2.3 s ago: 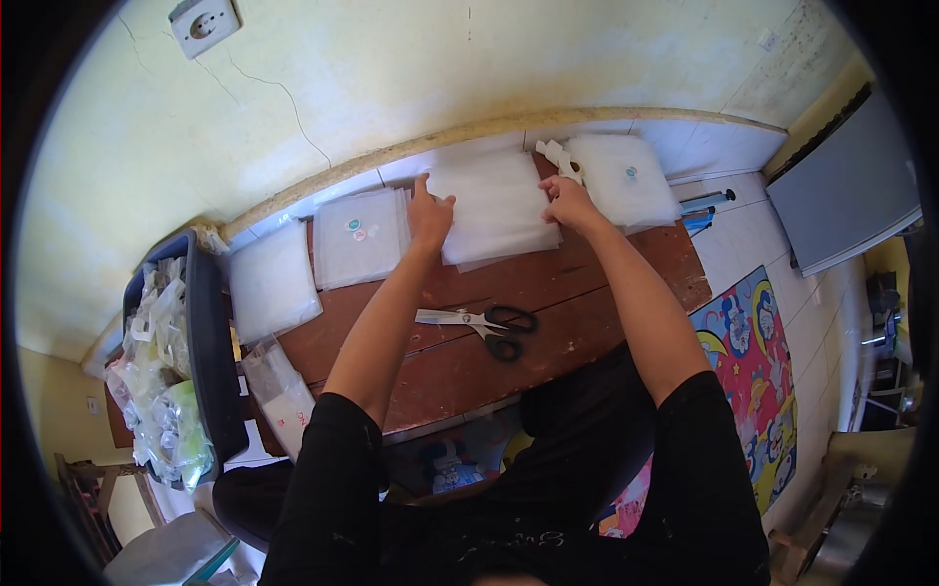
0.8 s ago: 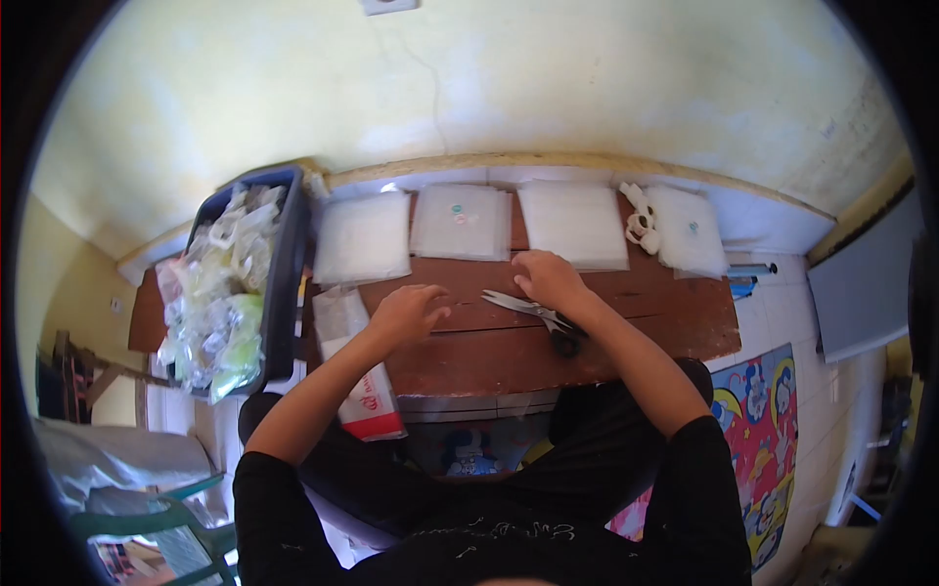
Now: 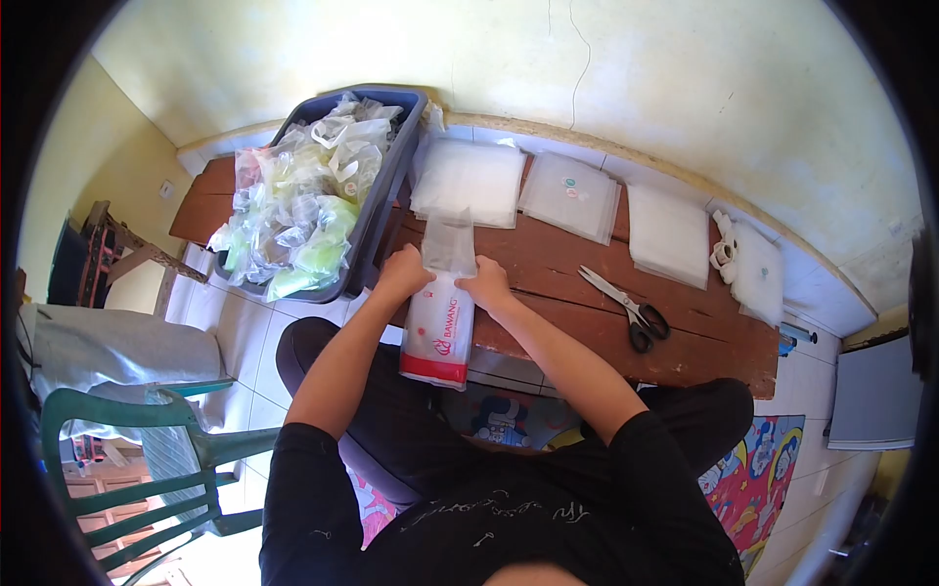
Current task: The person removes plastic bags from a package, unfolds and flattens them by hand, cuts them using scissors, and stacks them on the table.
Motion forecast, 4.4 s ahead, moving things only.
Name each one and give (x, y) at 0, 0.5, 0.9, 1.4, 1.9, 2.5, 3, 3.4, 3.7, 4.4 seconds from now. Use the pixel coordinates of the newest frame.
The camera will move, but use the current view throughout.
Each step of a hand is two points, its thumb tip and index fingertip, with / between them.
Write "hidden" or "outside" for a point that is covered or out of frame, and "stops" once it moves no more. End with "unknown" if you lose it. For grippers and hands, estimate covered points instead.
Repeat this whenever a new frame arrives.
red and white plastic bag package: (440, 315) (511, 289) (508, 304) (508, 306) (505, 304) (446, 264) (454, 262) stops
clear plastic bag: hidden hidden (548, 245) (544, 228) (591, 190) (607, 231) (601, 243) (607, 237) (584, 262) (591, 314)
left hand: (431, 277)/(410, 258) (502, 253)/(502, 252) (514, 265)/(515, 258) (522, 253)/(523, 247) (517, 250)/(520, 243) (452, 209)/(451, 208) (503, 192)/(491, 170) (524, 240)/(535, 217) (484, 235)/(486, 228) (555, 302)/(550, 269)
right hand: (457, 283)/(470, 263) (549, 255)/(551, 248) (556, 228)/(558, 229) (568, 191)/(562, 199) (651, 130)/(634, 131) (717, 166)/(702, 162) (681, 179)/(668, 175) (712, 151)/(700, 145) (677, 230)/(675, 240) (649, 244)/(648, 252)

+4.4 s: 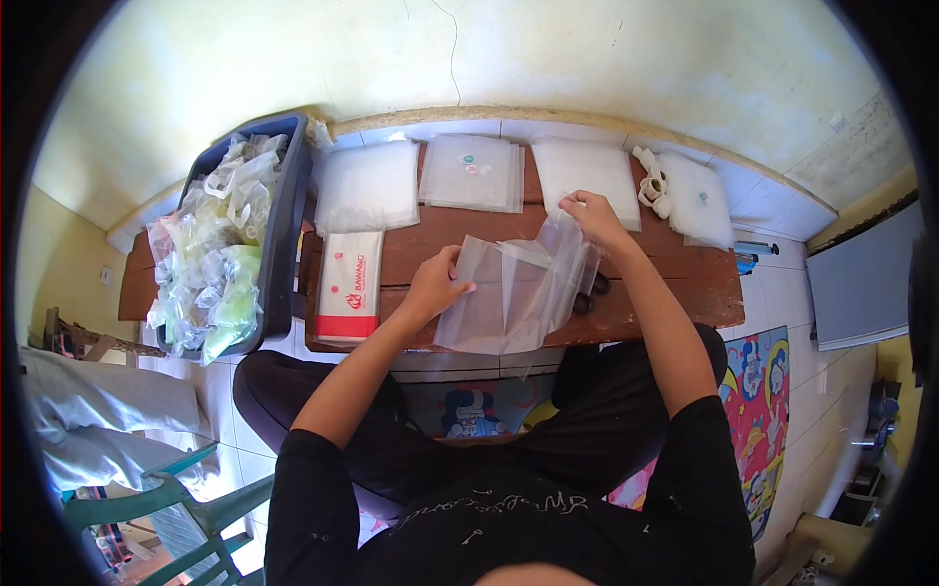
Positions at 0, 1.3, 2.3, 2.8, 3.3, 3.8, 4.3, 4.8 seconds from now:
clear plastic bag: (516, 289) (528, 262) (499, 256) (510, 270) (522, 273) (461, 274) (496, 285) (500, 293)
left hand: (475, 287)/(463, 254) (441, 246)/(437, 254) (394, 225)/(385, 218) (413, 239)/(407, 231) (425, 245)/(423, 244) (422, 251)/(423, 250) (416, 231)/(423, 239) (438, 270)/(434, 244)
right hand: (561, 200)/(562, 209) (606, 157)/(607, 166) (602, 191)/(603, 196) (590, 211)/(598, 204) (593, 209)/(605, 197) (397, 272)/(409, 243) (522, 241)/(543, 223) (525, 275)/(547, 252)

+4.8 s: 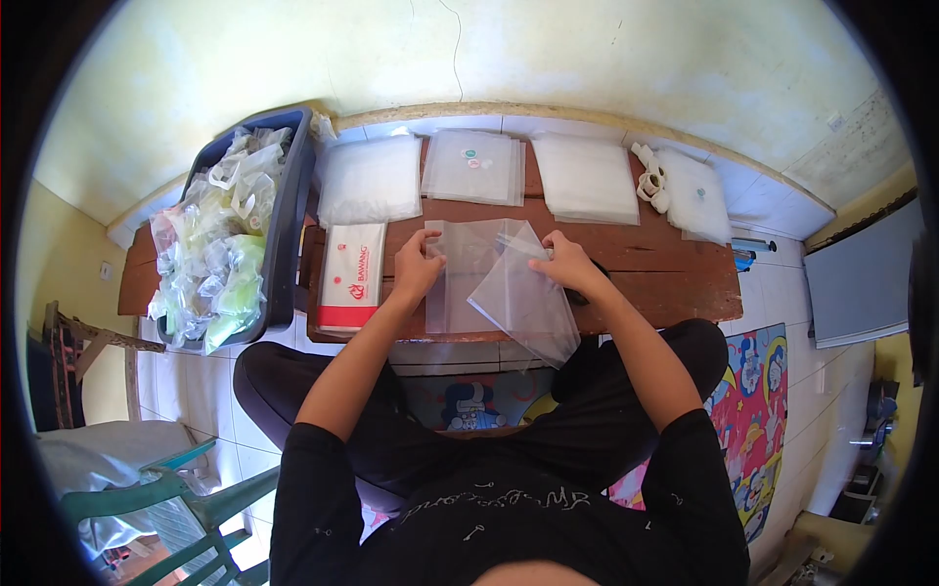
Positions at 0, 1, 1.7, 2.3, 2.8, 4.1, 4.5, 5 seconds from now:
clear plastic bag: (502, 284) (479, 251) (492, 250) (499, 272) (452, 258) (473, 274) (478, 276) (482, 264)
left hand: (441, 262)/(437, 236) (405, 208)/(393, 188) (382, 237)/(397, 220) (492, 296)/(498, 264) (488, 301)/(491, 274) (439, 254)/(430, 245) (440, 255)/(422, 237) (443, 268)/(430, 231)
right hand: (527, 265)/(548, 244) (557, 234)/(554, 231) (605, 251)/(594, 249) (590, 237)/(592, 225) (478, 276)/(468, 266) (519, 261)/(525, 245) (523, 258)/(528, 245) (529, 235)/(533, 229)

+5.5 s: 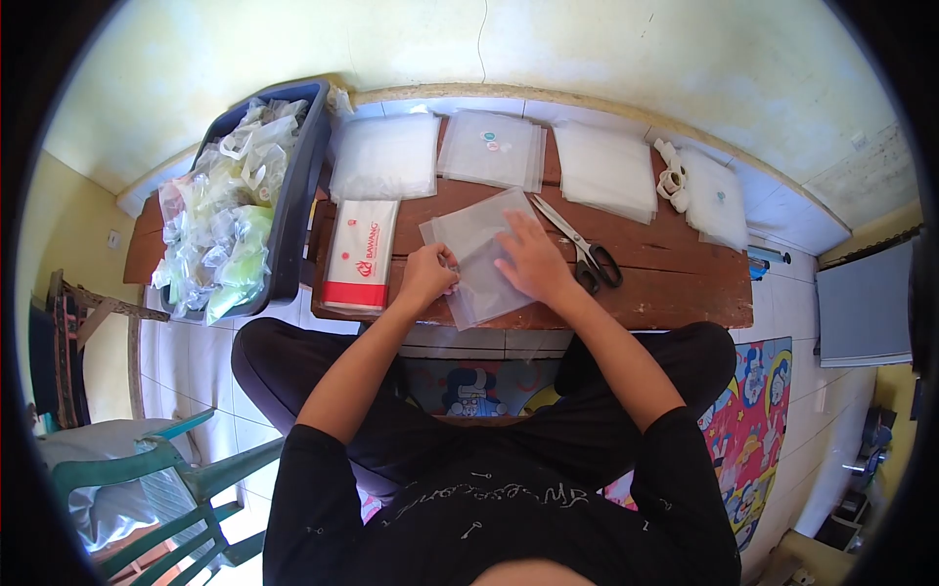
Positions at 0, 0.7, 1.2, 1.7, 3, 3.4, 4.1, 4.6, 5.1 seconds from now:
clear plastic bag: (484, 256) (481, 257) (483, 258) (480, 257) (481, 260) (477, 261) (482, 261) (476, 255) (463, 252)
left hand: (455, 278)/(453, 268) (434, 253)/(430, 231) (461, 280)/(456, 248) (470, 316)/(462, 274) unknown
right hand: (502, 260)/(503, 233) (484, 280)/(478, 245) unknown

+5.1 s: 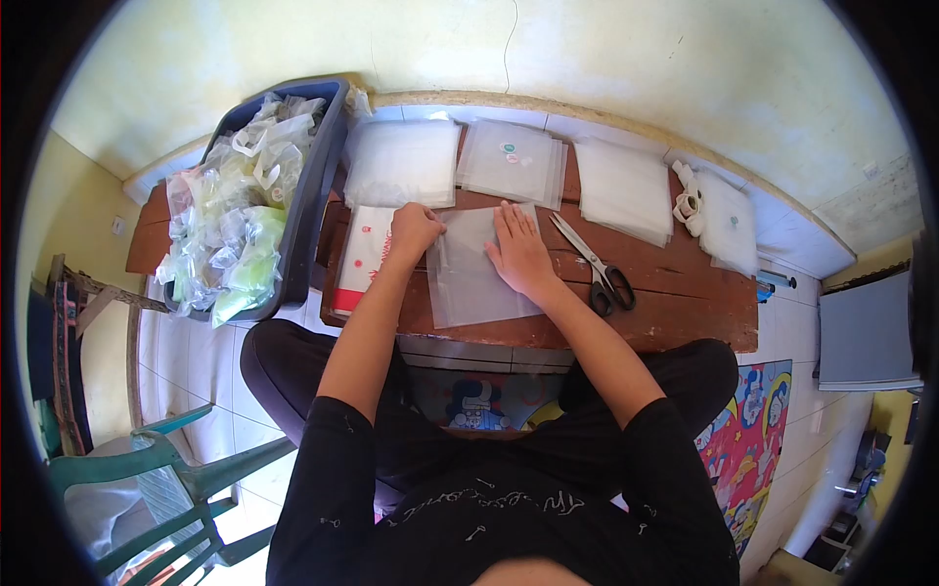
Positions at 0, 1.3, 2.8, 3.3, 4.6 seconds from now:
clear plastic bag: (480, 267) (475, 248) (481, 240) stops
left hand: (442, 229)/(434, 227) (443, 205)/(439, 202) (465, 221)/(459, 200) (468, 226)/(457, 201) (484, 221)/(469, 194)
right hand: (488, 245)/(500, 210) (486, 231)/(498, 195) (472, 222)/(480, 191) (474, 221)/(482, 190) (480, 219)/(477, 192)

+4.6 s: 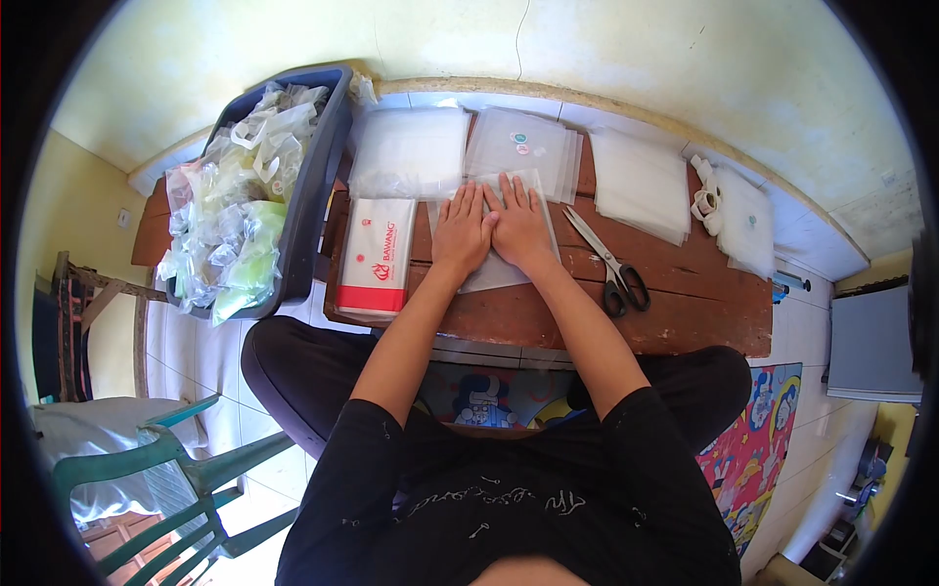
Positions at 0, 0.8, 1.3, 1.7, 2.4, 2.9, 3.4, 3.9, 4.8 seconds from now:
black-handled scissors: (610, 262) (610, 262) (607, 258) (606, 259) (603, 277) (601, 319) (604, 326) (587, 299) (585, 289)
right hand: (489, 212)/(487, 183) (522, 225)/(524, 197) (617, 275)/(617, 258) (620, 285)/(617, 266) (607, 311)/(615, 281) (608, 356)/(616, 327) (609, 361)/(618, 340) (590, 334)/(600, 316) (592, 324)/(599, 308)

